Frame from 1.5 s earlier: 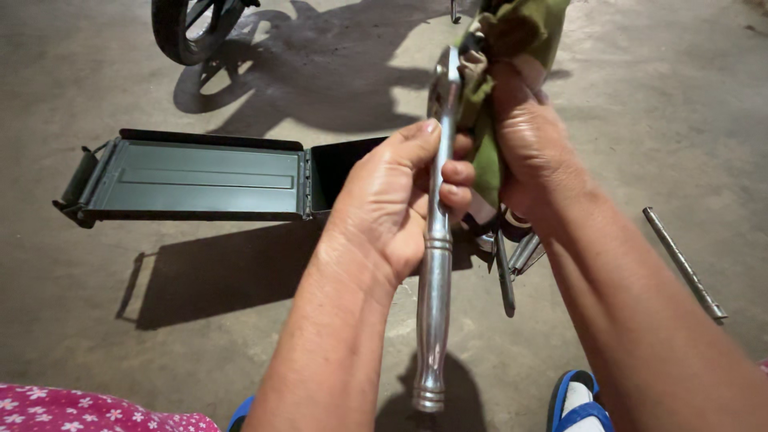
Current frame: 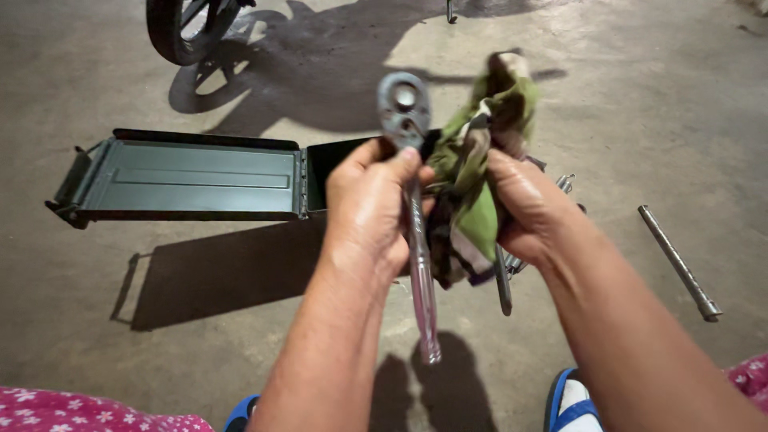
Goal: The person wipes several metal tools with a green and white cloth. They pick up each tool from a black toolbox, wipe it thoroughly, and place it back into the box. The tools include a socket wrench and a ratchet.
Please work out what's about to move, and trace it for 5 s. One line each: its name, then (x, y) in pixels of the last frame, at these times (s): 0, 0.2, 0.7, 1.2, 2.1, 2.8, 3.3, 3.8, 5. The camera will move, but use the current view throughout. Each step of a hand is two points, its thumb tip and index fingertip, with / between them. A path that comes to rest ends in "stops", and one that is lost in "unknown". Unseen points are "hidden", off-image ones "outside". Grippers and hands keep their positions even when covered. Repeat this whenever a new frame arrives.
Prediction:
chrome ratchet wrench: (415, 216) (404, 200) (381, 176) (366, 173) (360, 175) (359, 178) (365, 172) (361, 166) hidden
green and white camouflage cloth: (478, 168) (436, 170) (423, 191) (429, 216) (465, 214) (433, 252) (434, 251) (418, 226) (490, 87)
left hand: (413, 150)/(415, 142) (374, 106)/(383, 114) (335, 78)/(329, 87) (295, 104)/(307, 113) (334, 130)/(315, 134) (334, 124)/(332, 130) (306, 126)/(329, 128) (335, 115)/(343, 126) (463, 124)/(434, 105)
right hand: (464, 140)/(446, 150) (416, 180)/(404, 163) (404, 205)/(395, 204) (416, 228)/(399, 225) (447, 237)/(437, 221) (430, 229)/(417, 243) (414, 234)/(412, 243) (402, 242)/(380, 233) (463, 93)/(448, 100)

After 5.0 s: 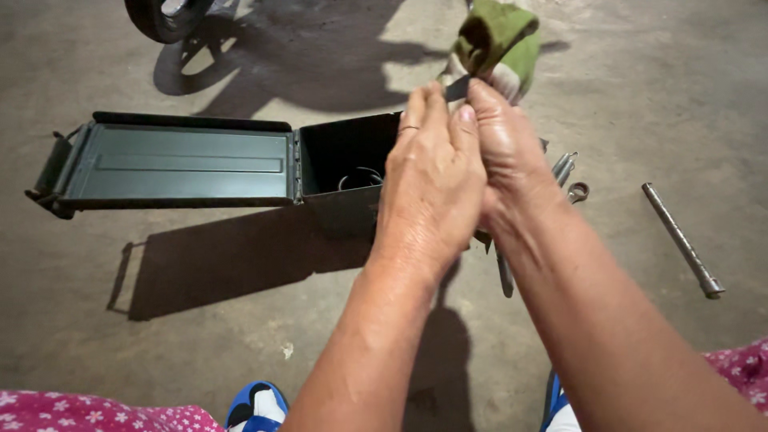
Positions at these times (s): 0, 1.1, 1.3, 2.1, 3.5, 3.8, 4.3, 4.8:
chrome ratchet wrench: hidden (462, 129) (456, 119) (379, 175) (391, 173) (406, 183) (419, 124) (448, 129)
green and white camouflage cloth: (490, 66) (491, 84) (484, 113) (423, 198) (411, 170) (431, 186) (462, 95) (483, 91)
left hand: (461, 107)/(429, 87) (496, 138)/(462, 154) (456, 103)/(444, 151) (347, 89)/(365, 112) (372, 96)/(380, 95) (392, 93)/(399, 98) (420, 155)/(421, 112) (464, 155)/(461, 145)
right hand: (461, 73)/(444, 81) (480, 103)/(471, 110) (461, 108)/(454, 116) (406, 194)/(395, 193) (385, 160)/(375, 163) (420, 168)/(406, 185) (432, 95)/(437, 82) (490, 62)/(474, 101)

